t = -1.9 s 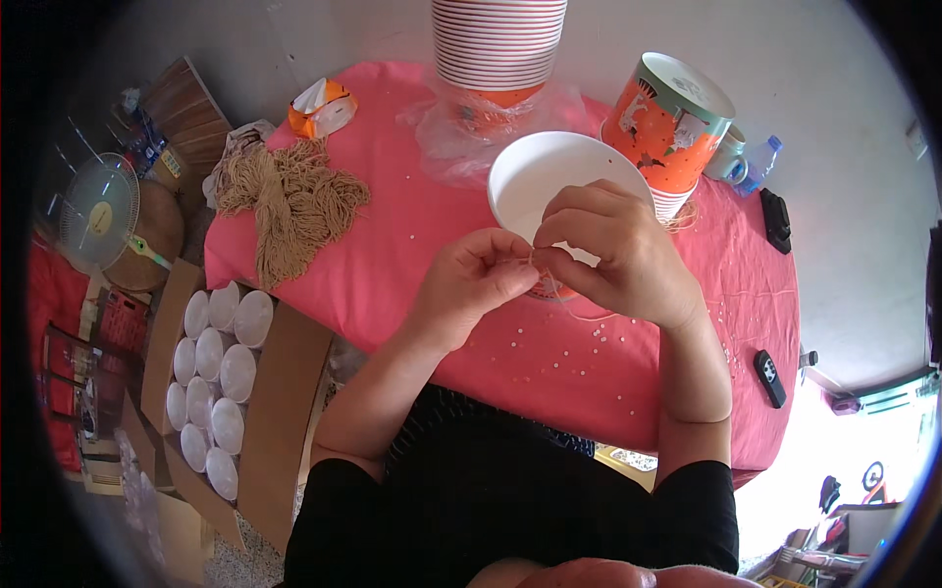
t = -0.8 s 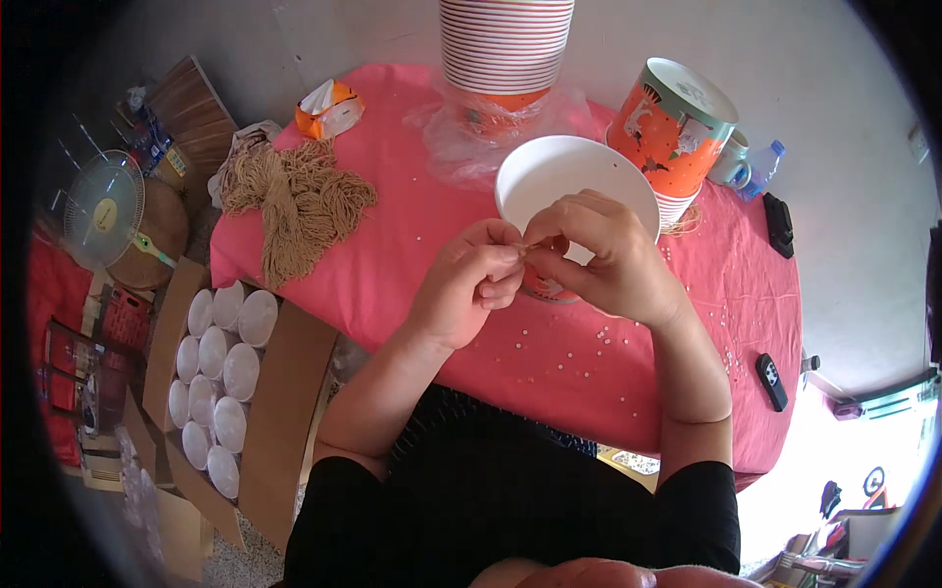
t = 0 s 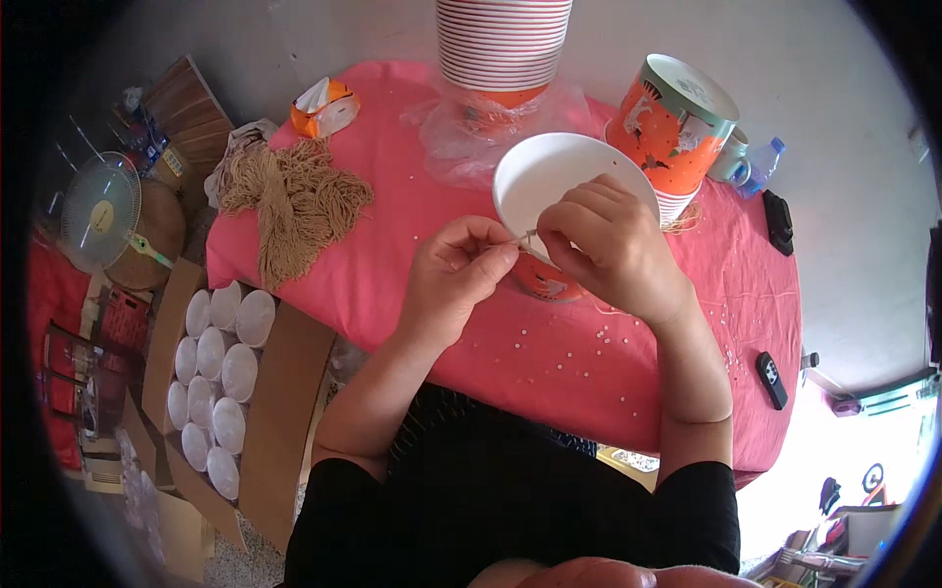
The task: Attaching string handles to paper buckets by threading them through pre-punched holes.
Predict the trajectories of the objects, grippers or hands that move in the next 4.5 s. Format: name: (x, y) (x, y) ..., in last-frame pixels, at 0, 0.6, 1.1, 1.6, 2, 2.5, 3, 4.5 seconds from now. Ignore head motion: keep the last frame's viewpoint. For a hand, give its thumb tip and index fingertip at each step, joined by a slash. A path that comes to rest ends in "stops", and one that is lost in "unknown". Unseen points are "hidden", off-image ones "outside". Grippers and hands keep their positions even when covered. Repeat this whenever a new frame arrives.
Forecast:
orange printed paper bucket: (571, 212) (563, 215) (565, 215) (573, 218) (574, 217) (524, 230) (522, 208) (519, 205)
length of tan twine: (528, 237) (534, 232) (538, 232) (594, 208) (589, 208) (579, 199) (562, 202) (505, 228)
left hand: (508, 252)/(510, 243) (503, 245)/(501, 234) (522, 249)/(517, 241) (517, 252)/(518, 246) (557, 300)/(565, 265) (452, 174)/(453, 160) (552, 273)/(573, 238) (547, 278)/(543, 258)
right hand: (551, 245)/(555, 231) (561, 238)/(565, 218) (568, 248)/(564, 226) (660, 182)/(674, 174) (660, 181)/(668, 172) (660, 264)/(656, 217) (619, 257)/(618, 236) (597, 224)/(592, 219)

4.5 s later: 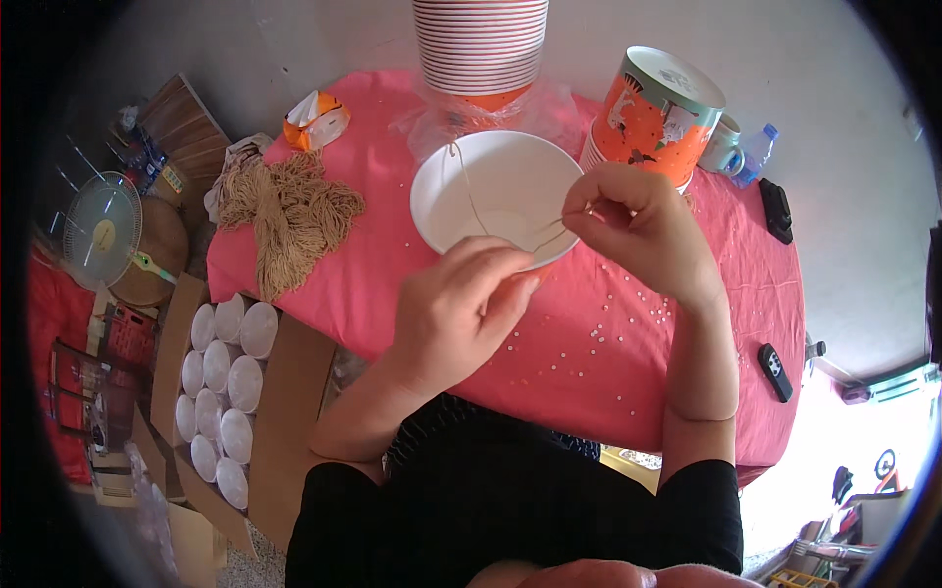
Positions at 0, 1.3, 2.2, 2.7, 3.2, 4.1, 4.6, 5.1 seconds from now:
orange printed paper bucket: (497, 207) (551, 195) (551, 195) (550, 195) (546, 193) (549, 200) (547, 214) (548, 209)
length of tan twine: (486, 231) (549, 189) (548, 189) (550, 187) (550, 187) (560, 193) (540, 243) (570, 195)
left hand: (530, 279)/(524, 259) (487, 296)/(500, 283) (489, 297)/(500, 283) (490, 297)/(501, 285) (491, 282)/(498, 268) (514, 271)/(507, 262) (449, 236)/(448, 231) (462, 246)/(475, 210)
right hand: (579, 222)/(573, 217) (570, 287)/(567, 284) (565, 288)/(567, 287) (560, 289)/(563, 287) (558, 295)/(553, 286) (532, 276)/(526, 259) (566, 258)/(553, 238) (509, 283)/(499, 248)

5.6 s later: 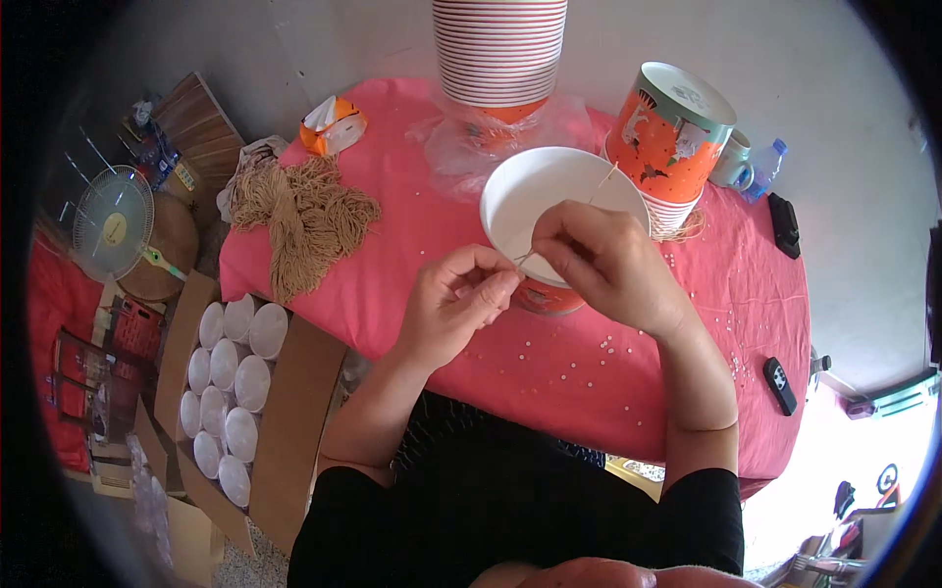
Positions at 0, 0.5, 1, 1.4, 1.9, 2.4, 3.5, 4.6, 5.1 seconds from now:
length of tan twine: (530, 256) (541, 266) (547, 274) (526, 266) (543, 272) (590, 200) (547, 299) (519, 275) (527, 260)
left hand: (507, 277)/(514, 272) (526, 271)/(524, 261) (516, 274)/(523, 273) (510, 270)/(518, 269) (517, 284)/(522, 280) (512, 283)/(519, 275) (520, 296)/(519, 284) (499, 278)/(507, 267) (498, 284)/(504, 272)
right hand: (549, 249)/(550, 243) (557, 266)/(540, 250) (560, 249)/(550, 227) (548, 267)/(545, 259) (563, 263)/(567, 256) (536, 275)/(540, 268) (527, 291)/(551, 299) (534, 271)/(536, 265) (549, 265)/(553, 251)

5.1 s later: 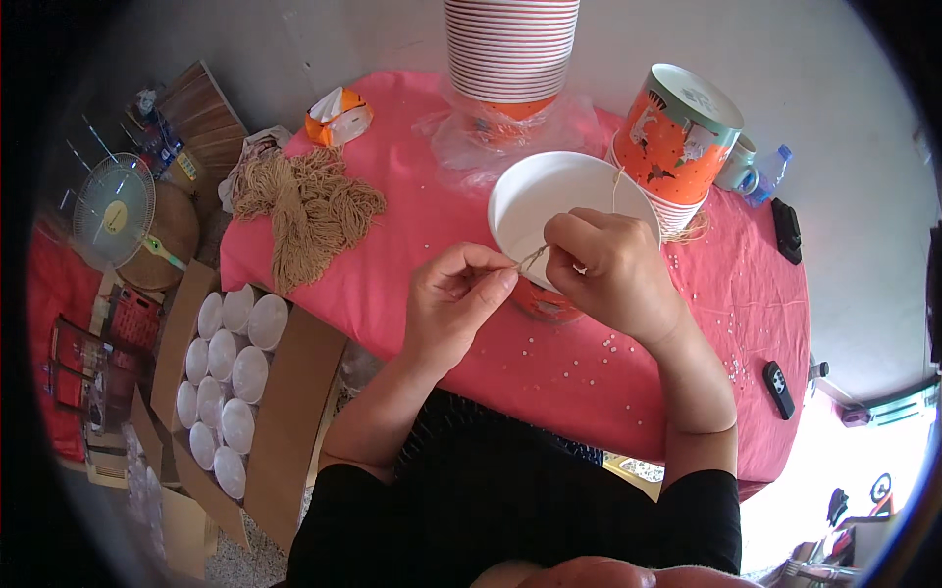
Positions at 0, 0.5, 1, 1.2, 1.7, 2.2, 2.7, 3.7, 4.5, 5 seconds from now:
orange printed paper bucket: (570, 232) (568, 232) (569, 233) (569, 234) (565, 233) (567, 233) (574, 236) (547, 230) (668, 101) (691, 102)
length of tan twine: (536, 256) (545, 238) (556, 232) (555, 234) (586, 220) (593, 220) (603, 221) (550, 170) (637, 210) (675, 231)
left hand: (506, 279)/(513, 267) (504, 282)/(511, 269) (540, 250)/(537, 235) (539, 252)/(533, 242) (523, 270)/(519, 264) (525, 272)/(530, 260) (524, 279)/(523, 273) (465, 199)/(469, 196) (505, 233)/(504, 227) (506, 237)/(507, 230)
right hand: (558, 261)/(563, 247) (570, 238)/(574, 228) (580, 239)/(584, 225) (585, 247)/(580, 226) (636, 190)/(645, 183) (650, 187)/(659, 181) (668, 177)/(677, 170) (637, 279)/(631, 215) (786, 84)/(766, 70) (759, 73)/(745, 86)

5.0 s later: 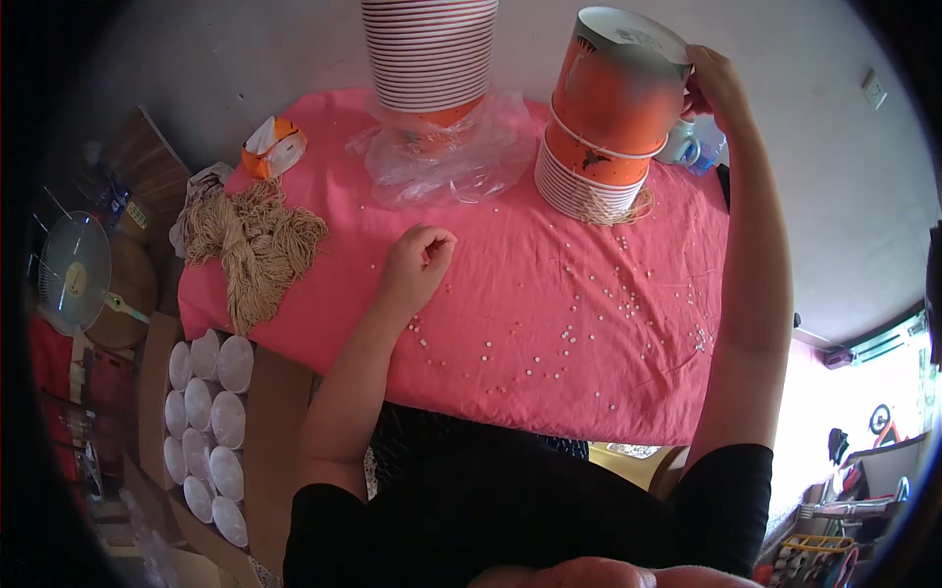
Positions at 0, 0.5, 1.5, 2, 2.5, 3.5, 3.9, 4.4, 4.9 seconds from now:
orange printed paper bucket: (620, 84) (611, 111) stops
orange printed paper bucket: hidden hidden hidden hidden hidden outside (461, 173) (486, 193) (477, 185)
left hand: (450, 245)/(451, 238) (457, 249)/(456, 242) (456, 249)/(454, 242) (459, 253)/(457, 250) (466, 255)/(464, 252) (420, 217)/(407, 196) (438, 271)/(412, 191) (479, 279)/(411, 187) (482, 279)/(416, 202)
right hand: (690, 45)/(677, 60) (680, 83)/(671, 102) (681, 166)/(680, 160) outside outside outside (598, 159)/(576, 143) (572, 139)/(555, 137) (531, 189)/(509, 174)

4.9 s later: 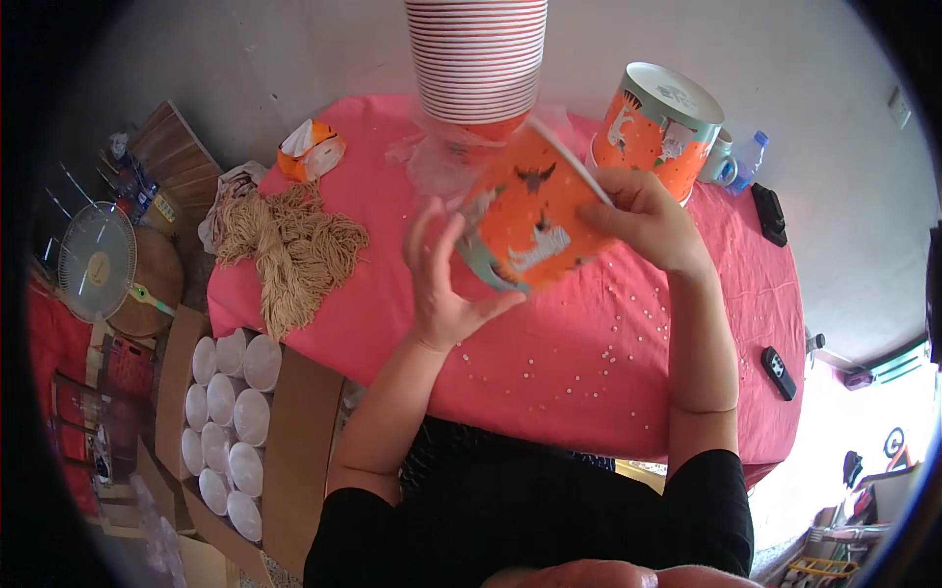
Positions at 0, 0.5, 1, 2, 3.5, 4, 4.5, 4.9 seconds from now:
orange printed paper bucket: (536, 209) (527, 225) (524, 222) (550, 236) (572, 272) stops
left hand: (527, 297)/(466, 219) (522, 296)/(468, 204) (524, 292)/(468, 204) (359, 257)/(360, 251) (506, 289)/(494, 263) (511, 287)/(502, 257) (511, 290)/(505, 259) (514, 288)/(510, 264)
right hand: (583, 211)/(560, 194) (575, 239)/(555, 222) (562, 248)/(551, 226) (580, 329)/(591, 307) (570, 294)/(550, 279) (561, 277)/(544, 265) (547, 278)/(535, 265) (539, 278)/(531, 273)

